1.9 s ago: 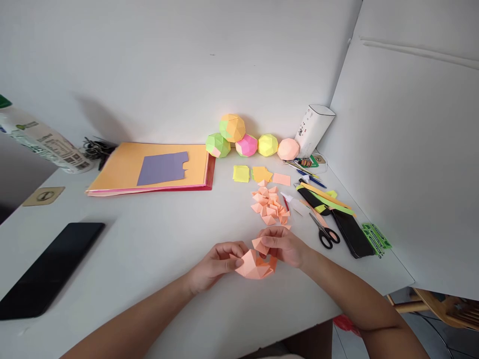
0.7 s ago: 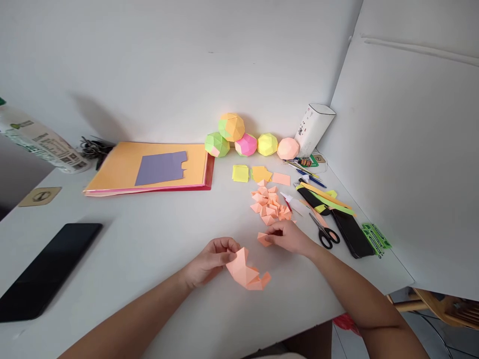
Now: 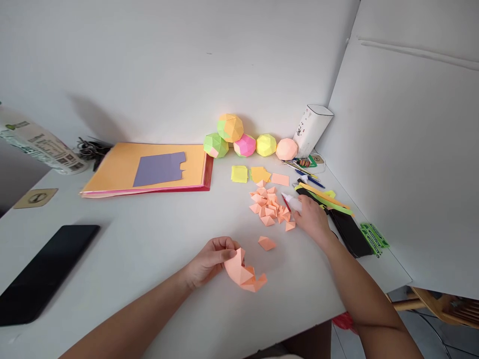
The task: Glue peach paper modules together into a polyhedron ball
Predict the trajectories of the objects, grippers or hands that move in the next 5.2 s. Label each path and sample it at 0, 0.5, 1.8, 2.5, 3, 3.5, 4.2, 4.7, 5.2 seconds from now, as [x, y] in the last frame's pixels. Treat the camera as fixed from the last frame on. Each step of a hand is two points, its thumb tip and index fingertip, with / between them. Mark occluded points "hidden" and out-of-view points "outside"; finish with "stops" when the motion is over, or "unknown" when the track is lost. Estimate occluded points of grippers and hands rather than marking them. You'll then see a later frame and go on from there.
partly built peach paper ball: [242, 272] [242, 271] [238, 263] stops
small translucent glue bottle: [294, 203] [278, 236] [267, 234] [267, 233] [267, 232] [266, 232] [296, 197] [295, 200] [296, 204]
left hand: [238, 252]/[227, 259] [237, 250]/[228, 255] [230, 246]/[222, 252] stops
right hand: [299, 210]/[299, 200] [281, 234]/[282, 228] [275, 236]/[270, 227] [275, 236]/[271, 226] [276, 236]/[272, 225] [275, 237]/[271, 225] [298, 205]/[307, 197] [297, 207]/[303, 206] [300, 214]/[306, 211]

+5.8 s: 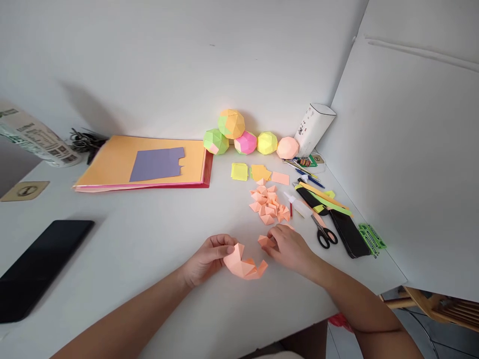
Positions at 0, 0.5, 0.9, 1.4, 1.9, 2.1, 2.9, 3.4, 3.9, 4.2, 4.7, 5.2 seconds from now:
partly built peach paper ball: [242, 265] [245, 270] [245, 269] [245, 269] [245, 268] [245, 269] [245, 267] [246, 267] [246, 269] [246, 272] [249, 277] [254, 276]
folded peach paper module: [266, 241] [255, 246] [251, 251] [252, 249] [252, 249] [251, 249] [245, 253] [245, 253] [246, 255] [246, 256] [248, 259] [249, 259]
left hand: [235, 247]/[229, 255] [240, 254]/[237, 261] [239, 253]/[236, 261] [239, 253]/[236, 260] [238, 252]/[236, 260] [238, 250]/[235, 260] [238, 248]/[233, 259] [239, 249]/[234, 259] [240, 251]/[235, 261] [241, 254]/[237, 262] [243, 259]/[239, 267] [248, 262]/[241, 267]
right hand: [264, 245]/[272, 248] [258, 242]/[258, 248] [254, 245]/[254, 252] [255, 244]/[254, 250] [256, 245]/[255, 250] [255, 246]/[255, 251] [252, 248]/[252, 256] [252, 248]/[253, 257] [248, 255]/[247, 261] [247, 256]/[249, 264] [247, 258]/[254, 265] [249, 258]/[254, 267]

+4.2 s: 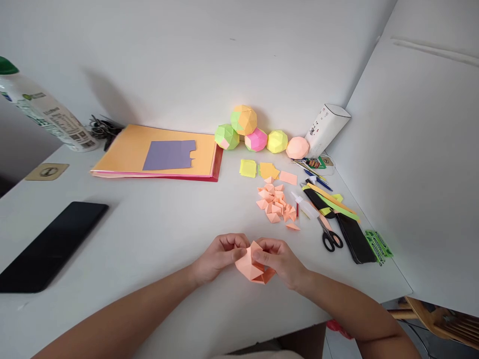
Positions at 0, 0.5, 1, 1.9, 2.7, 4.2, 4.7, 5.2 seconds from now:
partly built peach paper ball: [252, 267] [255, 272] [259, 272] [254, 270] [257, 239] [242, 226] stops
folded peach paper module: [292, 226] [292, 226] [292, 226] [292, 226] [292, 226] [290, 239] [276, 244] [270, 248]
left hand: [248, 249]/[243, 257] [250, 255]/[246, 262] [254, 258]/[248, 262] [246, 264]/[241, 265] [264, 277]/[270, 268] [244, 239]/[245, 227] [245, 242]/[249, 224] [245, 241]/[249, 224]
right hand: [254, 252]/[255, 260] [253, 254]/[260, 261] [256, 255]/[260, 263] [255, 272]/[257, 270] [263, 246]/[266, 253] [289, 235]/[293, 231] [275, 243]/[281, 245] [270, 245]/[267, 244]

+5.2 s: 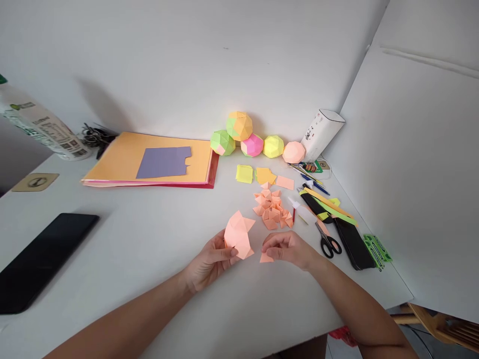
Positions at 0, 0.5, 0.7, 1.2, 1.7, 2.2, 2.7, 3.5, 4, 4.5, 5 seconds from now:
partly built peach paper ball: [238, 235] [235, 230] [234, 230] [234, 230] [234, 230] [233, 229] [231, 227] [232, 229] stops
folded peach paper module: [266, 257] [260, 246] [258, 247] [256, 248] [257, 247] [256, 248] [254, 246] [250, 248] [247, 251] stops
left hand: [240, 251]/[245, 232] [239, 244]/[242, 237] [239, 243]/[244, 236] [238, 243]/[242, 237] [239, 243]/[242, 233] [240, 241]/[240, 233] [238, 240]/[234, 228] [239, 241]/[236, 231] [241, 242]/[241, 233] [239, 243]/[237, 229] [240, 243]/[237, 233]
right hand: [267, 254]/[264, 253] [261, 246]/[263, 240] [260, 246]/[263, 243] [260, 247]/[261, 245] [260, 247]/[260, 245] [261, 246]/[260, 245] [259, 249]/[258, 248] [255, 251]/[253, 251] [252, 253]/[250, 253] stops

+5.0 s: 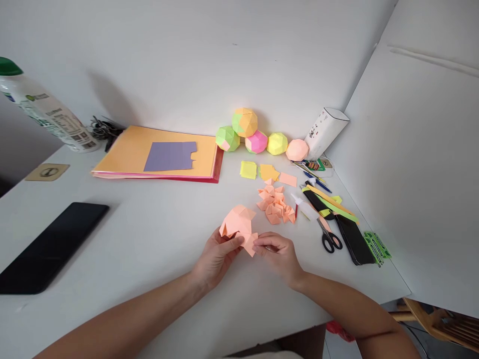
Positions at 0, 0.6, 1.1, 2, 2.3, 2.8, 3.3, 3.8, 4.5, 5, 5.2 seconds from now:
partly built peach paper ball: [237, 224] [243, 227] [254, 230] [246, 235] [248, 236] [246, 234] [247, 234] [246, 235] [241, 233] stops
left hand: [245, 235]/[242, 225] [249, 240]/[245, 225] [254, 248]/[254, 243] [252, 245]/[254, 245] [252, 246]/[254, 248] [253, 247]/[254, 248] [251, 248]/[252, 243] [252, 246]/[254, 243] [249, 240]/[251, 246] [248, 240]/[253, 239] [248, 240]/[253, 241]
right hand: [254, 247]/[253, 247] [254, 245]/[261, 242] [261, 240]/[271, 241] [262, 234]/[259, 243] [261, 236]/[260, 243] [260, 236]/[258, 243] [259, 237]/[259, 247] [258, 238]/[256, 248] [251, 247]/[252, 253] [251, 246]/[250, 251] [252, 243]/[252, 248]

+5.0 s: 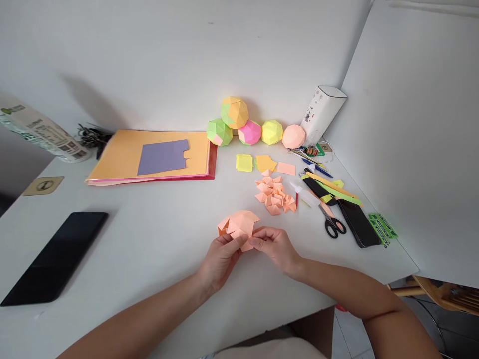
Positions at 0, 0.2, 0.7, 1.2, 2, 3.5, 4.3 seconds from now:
small translucent glue bottle: [304, 195] [304, 195] [304, 195] [304, 195] [299, 204] [279, 243] [280, 231]
right hand: [251, 239]/[251, 244] [252, 236]/[253, 241] [254, 235]/[253, 242] [260, 230]/[254, 243] [294, 210]/[294, 196] [275, 253]/[274, 239] [277, 240]/[277, 225]

